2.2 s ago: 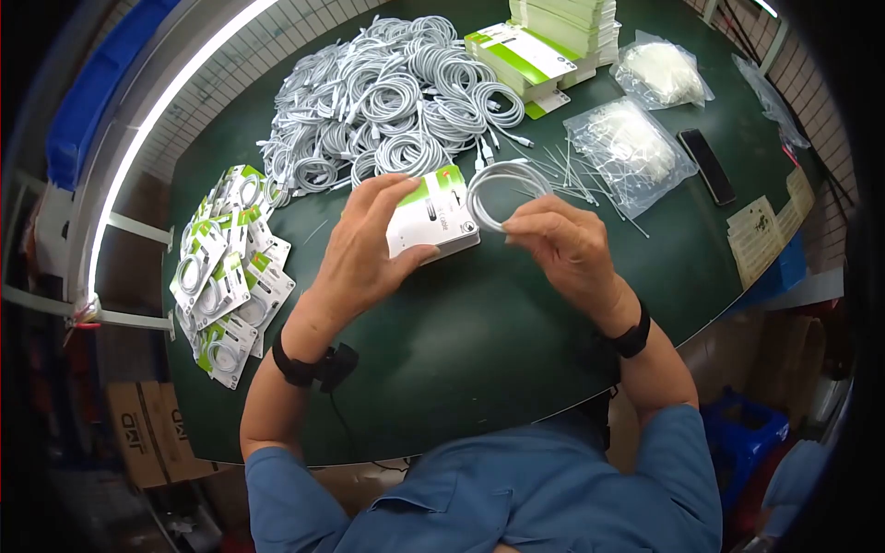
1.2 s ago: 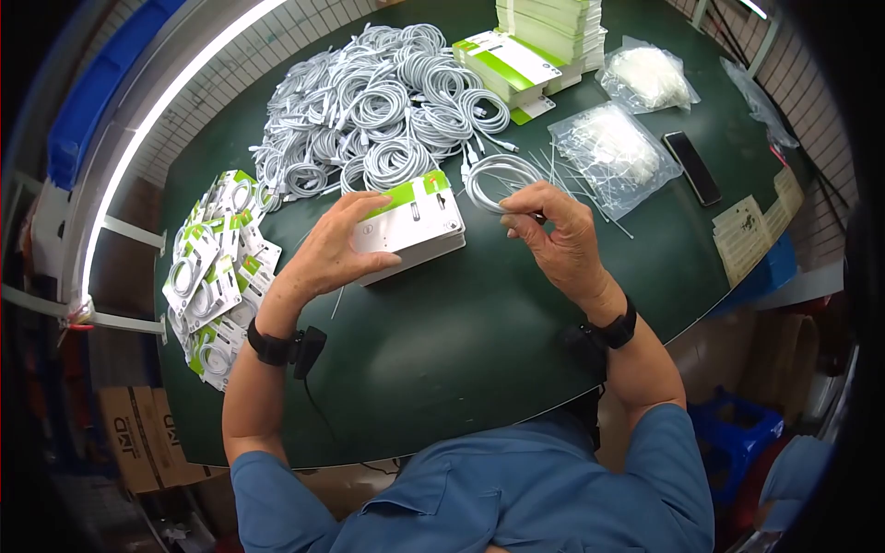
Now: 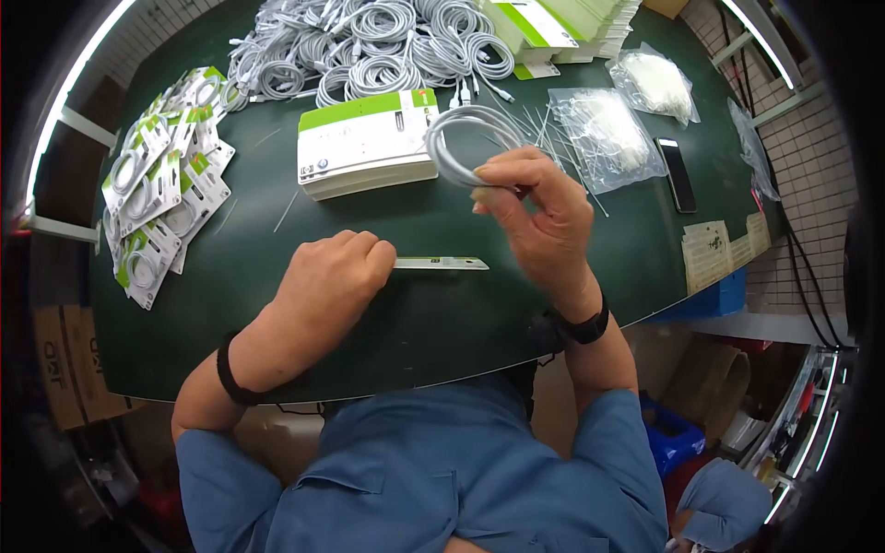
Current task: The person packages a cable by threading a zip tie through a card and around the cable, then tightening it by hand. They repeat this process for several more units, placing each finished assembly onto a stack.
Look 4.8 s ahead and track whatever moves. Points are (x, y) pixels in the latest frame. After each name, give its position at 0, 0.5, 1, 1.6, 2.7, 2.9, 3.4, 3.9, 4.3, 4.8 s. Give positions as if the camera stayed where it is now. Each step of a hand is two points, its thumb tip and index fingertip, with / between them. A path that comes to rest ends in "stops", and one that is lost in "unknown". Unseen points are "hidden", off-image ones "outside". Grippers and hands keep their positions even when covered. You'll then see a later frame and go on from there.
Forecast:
coiled white USB cable: (474, 145) (449, 195) (431, 224) (422, 237) (400, 241) (401, 241) (406, 247) (405, 244) (401, 265) (318, 160)
green and white packaging card: (412, 263) (439, 255) (405, 277) (414, 251) (398, 252) (398, 253) (403, 257) (403, 252) (414, 271) (349, 166)
left hand: (370, 267)/(371, 262) (420, 261)/(423, 246) (392, 277)/(418, 273) (411, 280)/(425, 257) (391, 245)/(397, 241) (391, 243)/(401, 240) (397, 250)/(405, 250) (397, 251)/(405, 251) (393, 274)/(400, 263) (316, 177)/(313, 165)
right hand: (481, 190)/(482, 173) (443, 235)/(446, 220) (439, 261)/(436, 253) (431, 281)/(420, 268) (413, 282)/(406, 269) (417, 281)/(409, 266) (423, 285)/(411, 273) (424, 281)/(411, 272) (448, 267)/(442, 255) (525, 167)/(533, 163)

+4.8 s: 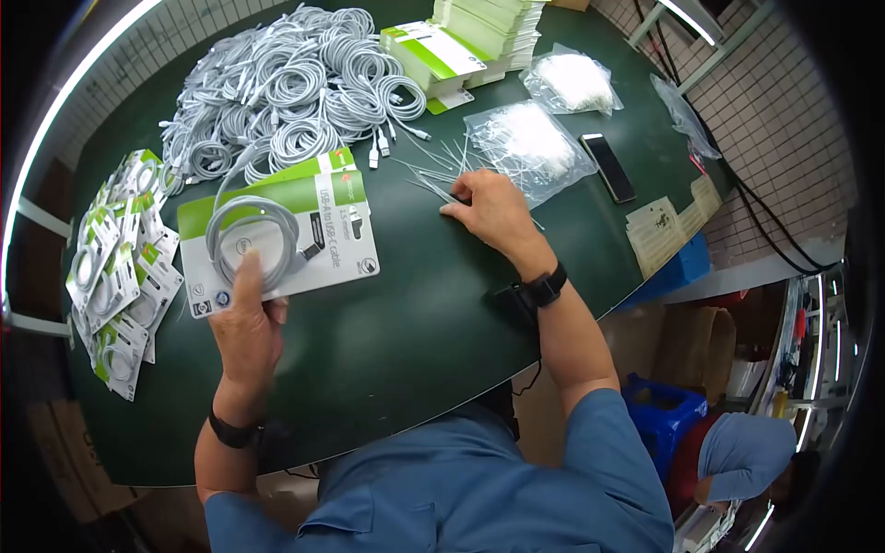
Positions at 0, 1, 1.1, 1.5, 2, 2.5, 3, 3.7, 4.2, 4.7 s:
coiled white USB cable: (252, 242) (310, 278) (332, 314) (412, 388) (468, 408) (484, 421) (480, 423) (484, 423) (483, 412) (420, 381)
green and white packaging card: (281, 242) (315, 262) (333, 288) (400, 360) (413, 385) (419, 405) (418, 407) (420, 408) (419, 406) (386, 367)
white zip tie: (444, 195) (476, 182) (472, 183) (435, 219) (426, 246) (421, 334) (406, 348) (406, 367) (404, 366) (416, 305)
left hand: (253, 260)/(249, 247) (303, 285)/(307, 280) (321, 312)/(327, 302) (383, 372)/(382, 342) (383, 384)/(389, 357) (390, 405)/(401, 381) (391, 405)/(402, 381) (393, 405)/(403, 381) (396, 398)/(406, 376) (380, 368)/(382, 335)
right hand: (451, 203)/(458, 196) (473, 166)/(468, 161) (473, 168)/(464, 164) (436, 215)/(423, 208) (412, 260)/(403, 251) (408, 350)/(398, 334) (398, 363)/(388, 348) (402, 368)/(392, 361) (405, 368)/(393, 367) (390, 247)/(383, 222)

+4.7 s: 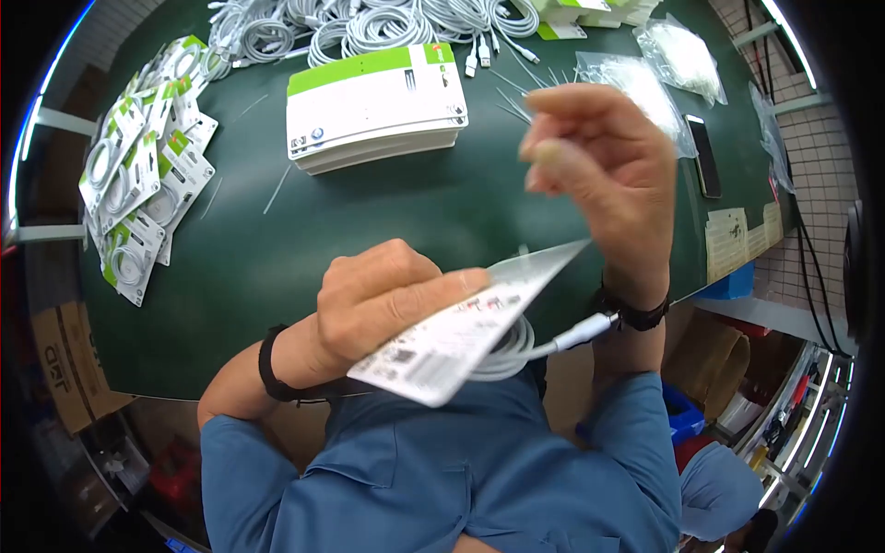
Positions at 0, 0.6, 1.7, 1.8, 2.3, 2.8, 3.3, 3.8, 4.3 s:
coiled white USB cable: (506, 348) (435, 87) (459, 117) (464, 118) (475, 112) (471, 112) (458, 106) (464, 108) (483, 121)
green and white packaging card: (467, 322) (445, 83) (456, 110) (459, 111) (453, 110) (454, 103) (452, 94) (455, 96) (473, 118)
white zip tie: (523, 253) (434, 178) (457, 195) (463, 196) (467, 181) (461, 204) (453, 217) (457, 220) (498, 154)
left hand: (455, 320)/(476, 283) (422, 102)/(412, 92) (445, 130)/(437, 113) (448, 130)/(440, 113) (441, 136)/(437, 111) (444, 131)/(427, 100) (437, 120)/(435, 97) (440, 119)/(435, 95) (456, 141)/(447, 111)
right hand: (523, 175)/(519, 140) (466, 215)/(440, 207) (459, 183)/(465, 177) (462, 178)/(465, 169) (466, 169)/(469, 160) (465, 187)/(467, 175) (448, 221)/(456, 213) (448, 220)/(460, 218) (488, 164)/(513, 158)

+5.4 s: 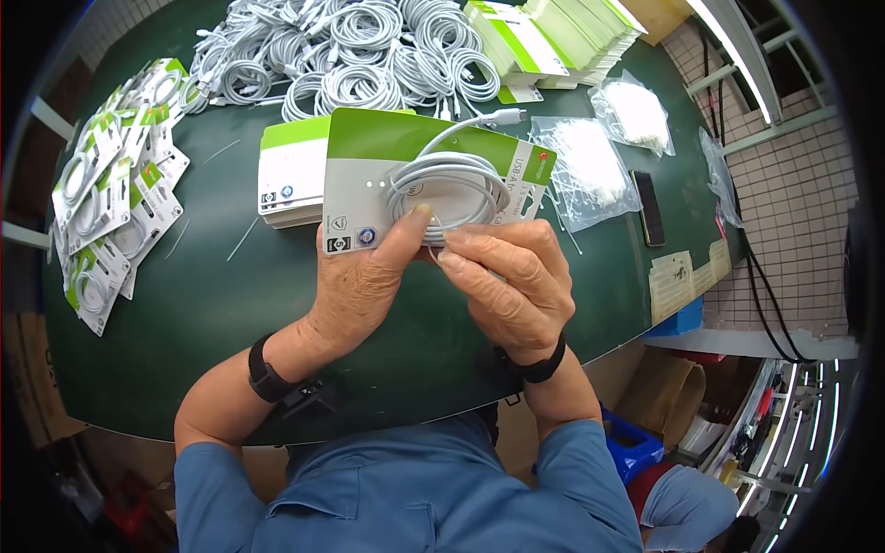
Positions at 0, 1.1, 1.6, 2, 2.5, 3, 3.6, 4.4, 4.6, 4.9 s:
coiled white USB cable: (447, 195) (446, 195) (451, 194) (449, 194) (455, 212) (473, 271) (478, 273) (450, 286) (448, 292) (420, 288)
green and white packaging card: (436, 184) (436, 184) (438, 186) (438, 187) (451, 197) (469, 251) (478, 255) (457, 265) (462, 273) (427, 261)
white zip tie: (436, 249) (434, 257) (434, 251) (436, 250) (435, 261) (440, 299) (454, 277) (474, 244) (480, 254) (443, 223)
left hand: (422, 213)/(419, 189) (422, 210)/(419, 188) (427, 233)/(436, 207) (430, 225)/(436, 206) (432, 226)/(430, 184) (450, 282)/(446, 229) (455, 273)/(452, 223) (447, 267)/(434, 253) (451, 264)/(438, 250) (413, 268)/(406, 246)
right hand: (454, 264)/(442, 258) (448, 251)/(448, 249) (445, 237)/(446, 230) (446, 237)/(445, 228) (571, 176)/(579, 165) (506, 245)/(481, 220) (479, 228)/(466, 219) (485, 217)/(487, 225) (493, 232)/(497, 234) (513, 220)/(506, 209)

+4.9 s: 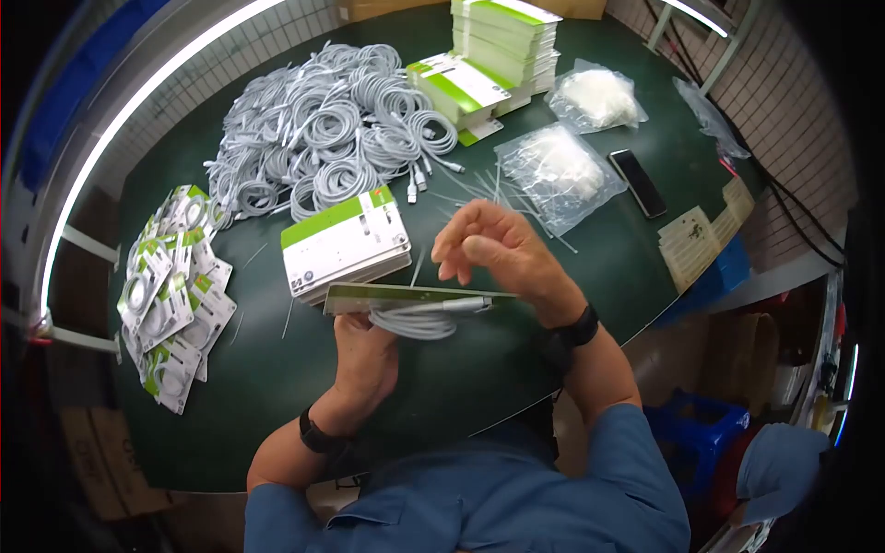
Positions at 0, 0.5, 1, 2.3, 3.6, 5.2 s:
coiled white USB cable: (413, 322) (397, 328) (397, 347) (400, 335) (411, 337) (434, 353)
green and white packaging card: (413, 300) (387, 320) (396, 337) (396, 327) (418, 328) (445, 347)
white zip tie: (418, 268) hidden hidden (390, 306) (397, 310) (423, 324)
white zip tie: hidden hidden hidden hidden (472, 227) (438, 259)
left hand: (404, 309)/(394, 293) (363, 352)/(340, 325) (378, 363)/(376, 324) (375, 340)/(378, 327) (388, 342)/(387, 333) (408, 359)/(408, 351)
right hand: (456, 250)/(449, 243) (423, 307)/(413, 282) (409, 334)/(389, 312) (416, 325)/(413, 316) (485, 234)/(494, 232) (434, 266)/(427, 262)

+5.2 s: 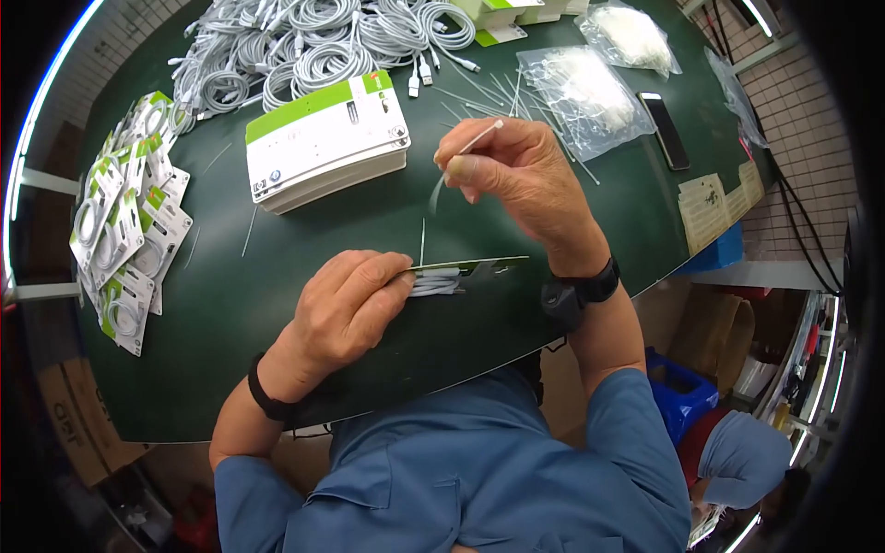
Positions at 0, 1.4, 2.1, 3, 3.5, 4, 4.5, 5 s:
coiled white USB cable: (434, 282) hidden (436, 278) (419, 280) (396, 267) (402, 275) (405, 276) (407, 281)
green and white packaging card: (449, 275) hidden (447, 269) (437, 270) (398, 271) (406, 278) (410, 281) (411, 285)
white zip tie: (455, 158) (411, 215) (421, 266) (420, 237) (396, 213) (394, 219) (380, 215) (376, 211)
right hand: (450, 166)/(439, 161) (402, 215)/(407, 218) (407, 216)/(399, 226) (419, 217)/(406, 217) (414, 250)/(395, 216) (396, 233)/(397, 223) (385, 222)/(390, 216) (379, 226)/(385, 219)

